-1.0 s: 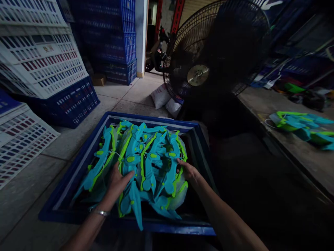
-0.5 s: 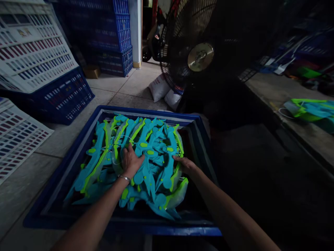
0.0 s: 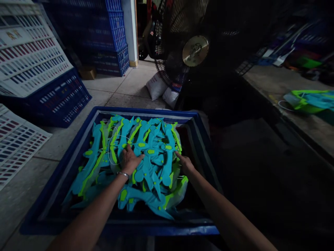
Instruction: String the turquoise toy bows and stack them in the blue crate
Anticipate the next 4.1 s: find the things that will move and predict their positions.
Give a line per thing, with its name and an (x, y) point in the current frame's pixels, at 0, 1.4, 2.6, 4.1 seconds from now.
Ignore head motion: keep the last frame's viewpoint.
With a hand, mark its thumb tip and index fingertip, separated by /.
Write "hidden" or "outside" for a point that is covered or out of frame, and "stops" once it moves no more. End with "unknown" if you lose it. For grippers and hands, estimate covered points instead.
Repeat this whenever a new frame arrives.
bundle of turquoise and green toy bows: (151, 155) (147, 156) (136, 164) (136, 164)
small bundle of turquoise and green toy bows: (145, 199) (145, 199) (132, 192) (125, 197)
left hand: (143, 154)/(128, 145) (123, 174)/(123, 163) (116, 209)/(117, 200) (99, 199)/(103, 194)

